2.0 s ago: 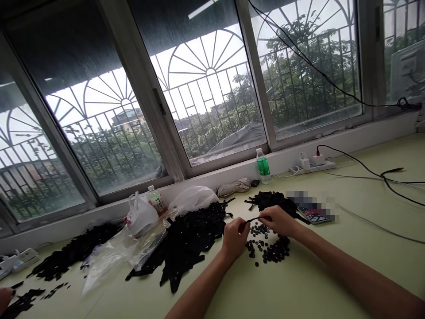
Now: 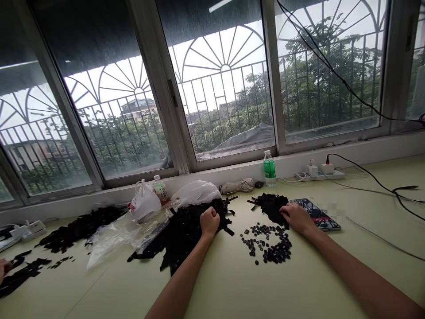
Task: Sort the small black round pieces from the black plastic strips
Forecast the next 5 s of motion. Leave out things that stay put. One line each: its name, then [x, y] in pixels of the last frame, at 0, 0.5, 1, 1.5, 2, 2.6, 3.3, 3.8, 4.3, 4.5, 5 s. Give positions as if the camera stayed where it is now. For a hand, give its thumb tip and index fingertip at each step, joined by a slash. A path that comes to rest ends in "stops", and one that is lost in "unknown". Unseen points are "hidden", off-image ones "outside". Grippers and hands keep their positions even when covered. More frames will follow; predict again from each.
left hand: [214, 216]/[214, 219] [215, 215]/[219, 215] [236, 223]/[239, 225] stops

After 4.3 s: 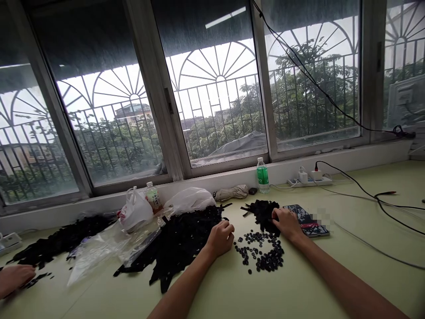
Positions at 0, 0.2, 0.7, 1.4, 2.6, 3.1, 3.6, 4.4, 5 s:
black strip: hidden hidden hidden hidden [270, 217] [266, 221] [262, 219] [260, 222] [259, 223]
left hand: [228, 233]/[233, 235] [228, 233]/[233, 235] [228, 233]/[233, 235] [232, 234]/[236, 234] [246, 238]/[247, 242] [246, 235]/[243, 241] [245, 238]/[244, 244] [245, 242]/[249, 242] [250, 244]/[254, 242]
right hand: [273, 219]/[275, 220] [270, 218]/[272, 220] [272, 217]/[272, 218] [270, 215]/[268, 217] [267, 219]/[268, 221] [266, 216]/[260, 216] [260, 220]/[257, 213] [261, 226]/[253, 216] [260, 226]/[252, 216]

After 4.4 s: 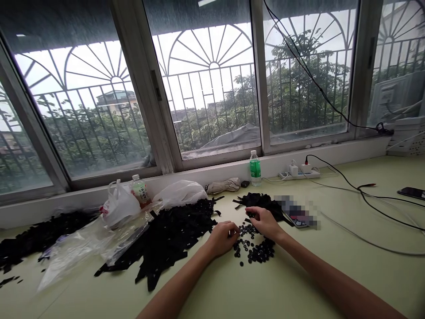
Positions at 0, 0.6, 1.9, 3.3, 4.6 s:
black strip: [252, 215] [250, 216] [246, 221] [238, 224] [237, 224]
small black round piece: hidden [240, 234] [235, 227] [235, 224] hidden
left hand: [236, 235]/[240, 235] [241, 236]/[245, 234] [237, 226]/[235, 227] stops
right hand: [253, 219]/[245, 209] [251, 219]/[244, 209] [245, 224]/[238, 210] [239, 232]/[229, 215] [238, 233]/[228, 216]

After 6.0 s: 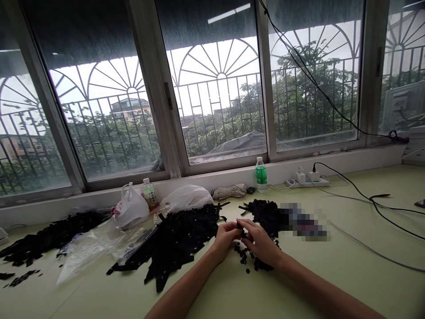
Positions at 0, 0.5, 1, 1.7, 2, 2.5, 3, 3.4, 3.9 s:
black strip: [242, 230] [242, 231] [242, 237] [243, 234] [246, 239] [246, 239] [244, 240] [245, 230] [245, 228]
right hand: [245, 238]/[234, 219] [245, 238]/[234, 219] [246, 239]/[233, 221] [245, 233]/[237, 218] [245, 229]/[244, 231] [246, 231]/[245, 235] [245, 229]/[245, 234] [246, 224]/[248, 229] [244, 227]/[247, 230]

